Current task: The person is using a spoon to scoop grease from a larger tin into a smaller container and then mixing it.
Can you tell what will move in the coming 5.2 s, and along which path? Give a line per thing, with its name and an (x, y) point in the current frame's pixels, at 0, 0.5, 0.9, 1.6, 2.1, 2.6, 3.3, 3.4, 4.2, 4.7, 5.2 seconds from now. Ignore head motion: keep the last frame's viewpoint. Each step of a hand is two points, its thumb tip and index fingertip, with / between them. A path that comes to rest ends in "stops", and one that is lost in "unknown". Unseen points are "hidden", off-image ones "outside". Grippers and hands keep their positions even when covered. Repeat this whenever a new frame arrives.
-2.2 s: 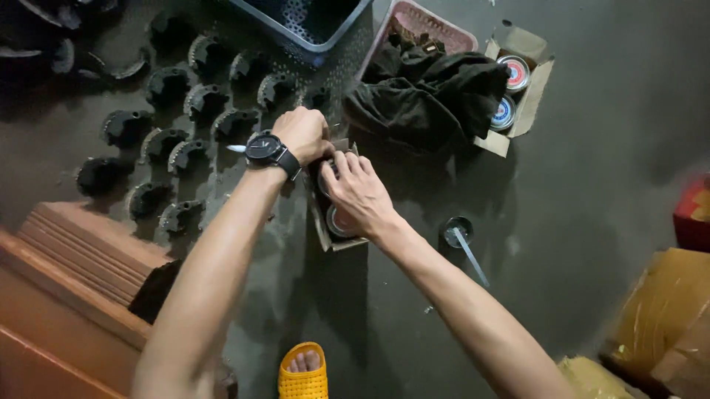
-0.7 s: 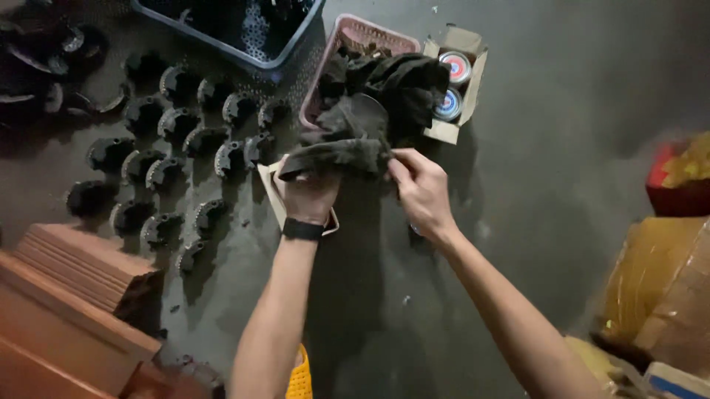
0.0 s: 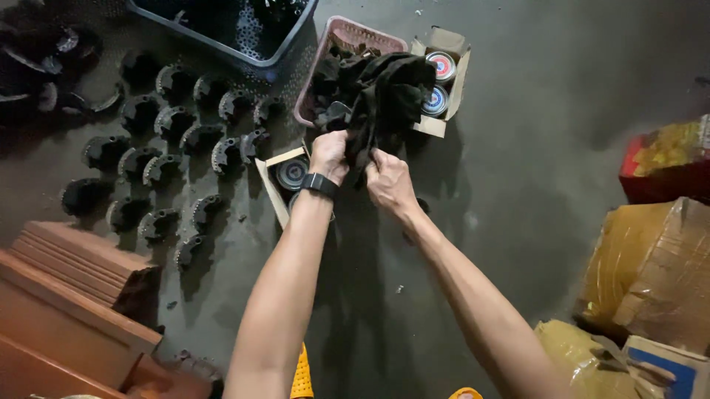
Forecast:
dark cloth rag: (377, 102) (370, 103) (368, 99) (370, 99) (371, 95) (370, 95) (373, 99) (370, 92) (370, 98) (363, 93) (372, 99)
shiny metal spoon: (372, 149) (381, 157) (389, 164) (373, 143) (389, 156) (415, 155) (391, 150) (393, 153) (373, 133) (402, 166) (369, 133)
left hand: (351, 132)/(351, 133) (369, 132)/(365, 131) (368, 124)/(352, 133) (361, 144)/(366, 142) (372, 130)/(363, 142) (340, 131)/(339, 117) (361, 144)/(366, 141) (358, 142)/(361, 136) (357, 141)/(360, 135) (310, 104)/(312, 104) (357, 146)/(363, 139)
right hand: (371, 161)/(373, 161) (381, 164)/(386, 172) (390, 168)/(392, 173) (378, 159)/(374, 167) (394, 172)/(392, 179) (418, 170)/(409, 177) (398, 166)/(398, 166) (402, 172)/(403, 172) (377, 149)/(373, 159) (409, 182)/(405, 193) (378, 160)/(374, 168)

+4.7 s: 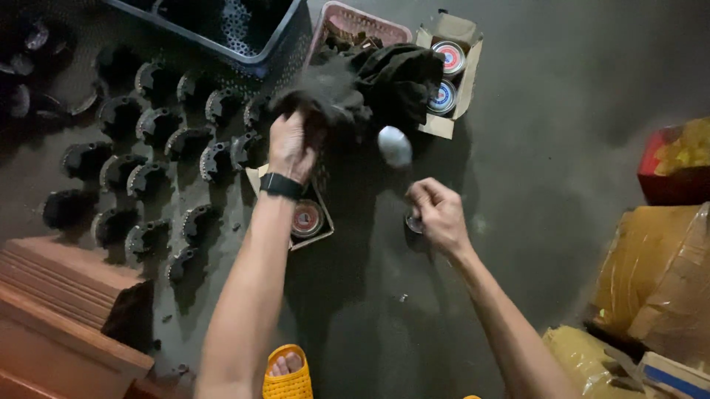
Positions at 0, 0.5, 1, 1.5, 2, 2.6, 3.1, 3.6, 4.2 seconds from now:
dark cloth rag: (364, 89) (373, 97) (372, 94) (378, 95) (377, 93) (372, 92) (374, 86) (380, 92) (381, 94)
shiny metal spoon: (406, 172) (370, 135) (391, 170) (388, 132) (394, 169) (379, 144) (408, 134) (391, 136) (417, 154)
left hand: (306, 103)/(308, 102) (358, 148)/(364, 140) (353, 131)/(355, 127) (369, 145)/(376, 136) (356, 127)/(363, 125) (355, 140)/(359, 131) (344, 119)/(346, 114) (368, 140)/(372, 131) (363, 140)/(357, 143)
right hand: (413, 190)/(409, 200) (380, 164)/(376, 173) (397, 185)/(401, 201) (395, 155)/(390, 167) (399, 182)/(399, 199) (383, 160)/(380, 165) (413, 153)/(405, 159) (398, 153)/(395, 151) (427, 170)/(427, 172)

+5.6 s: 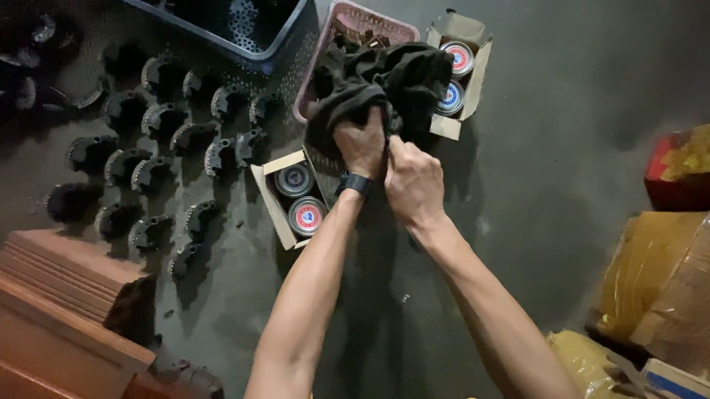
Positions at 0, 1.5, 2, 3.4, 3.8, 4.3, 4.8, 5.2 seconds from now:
dark cloth rag: (379, 91) (380, 88) (383, 82) (401, 119) stops
shiny metal spoon: (389, 139) (401, 148) hidden (445, 250) (409, 276) (386, 244) hidden hidden
open cardboard box with a red-lidded and a dark-lidded tin: (296, 198) (296, 198) (296, 198) (296, 198) (296, 198) (296, 198) (314, 193) (326, 215)
left hand: (375, 104)/(369, 103) (367, 119)/(368, 100) (376, 117)/(382, 106) (417, 265)/(419, 253) (409, 284)/(418, 274) (293, 225)/(291, 227) (290, 213)/(300, 212) (308, 239)/(307, 249)
right hand: (391, 151)/(395, 154) (405, 157)/(401, 157) (401, 126)/(392, 127) (449, 265)/(449, 257) (416, 292)/(417, 281) (421, 270)/(411, 259) (316, 219)/(321, 216) (351, 206)/(349, 220)

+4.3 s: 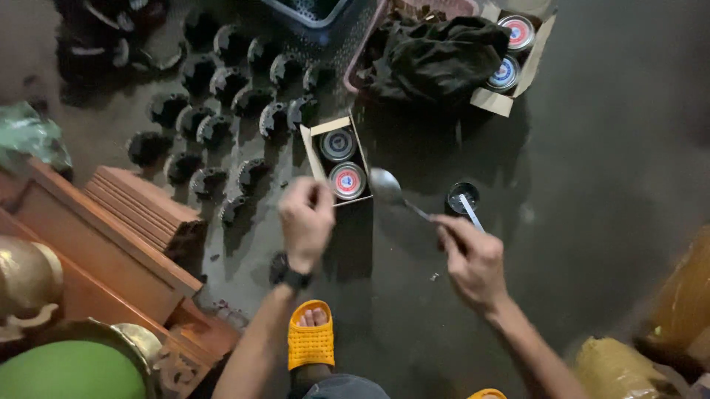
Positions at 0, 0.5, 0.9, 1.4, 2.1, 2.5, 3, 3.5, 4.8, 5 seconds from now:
open cardboard box with a red-lidded and a dark-lidded tin: (341, 162) (348, 166) (357, 190) (322, 200) stops
small metal cup of grease: (463, 198) (463, 198) (463, 198) (463, 198) (488, 262) (474, 334) (469, 354) (471, 342) (487, 335) (487, 329)
flat-handled metal stirrer: (472, 215) (472, 215) (472, 215) (525, 235) (596, 276) (575, 387) outside hidden (513, 377) (513, 360)
left hand: (328, 185)/(326, 188) (325, 184)/(334, 186) (340, 212)/(338, 222) (444, 268)/(452, 233) (486, 294)/(475, 221) (439, 273)/(498, 299) (434, 287)/(494, 324) (451, 287)/(491, 317) (473, 288)/(507, 314) (472, 282)/(505, 309)
right hand: (444, 233)/(436, 223) (349, 188)/(353, 186) (382, 181)/(379, 197) (473, 259)/(503, 236) (534, 283)/(534, 274) (572, 393)/(554, 346) (548, 396)/(553, 360) (522, 382)/(527, 350) (534, 375)/(528, 349) outside/(533, 382)

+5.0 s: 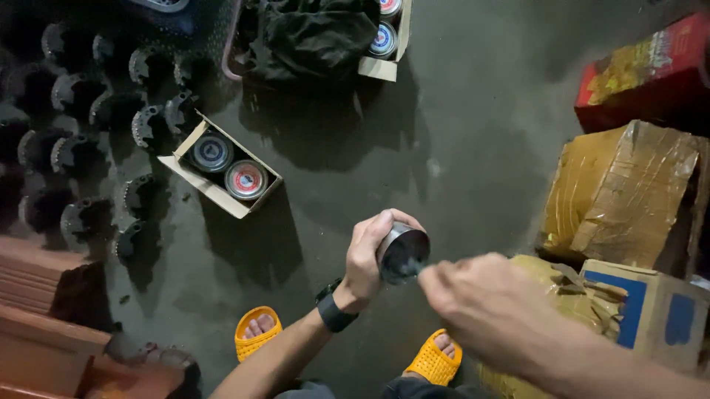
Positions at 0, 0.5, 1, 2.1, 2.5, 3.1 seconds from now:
small metal cup of grease: (403, 253) (408, 249) (405, 242) (396, 230) (397, 233) (394, 224)
flat-handled metal stirrer: (418, 267) (405, 262) (421, 226) (412, 227) (411, 223) (409, 216)
left hand: (383, 212)/(419, 232) (390, 209)/(425, 229) (387, 205)/(420, 222) (373, 206)/(397, 202) (378, 198)/(409, 209) (369, 200)/(397, 197)
right hand: (448, 320)/(451, 290) (427, 295)/(427, 283) (441, 248)/(443, 236) (435, 239)/(431, 234) (440, 235)/(448, 228) (426, 237)/(426, 229)

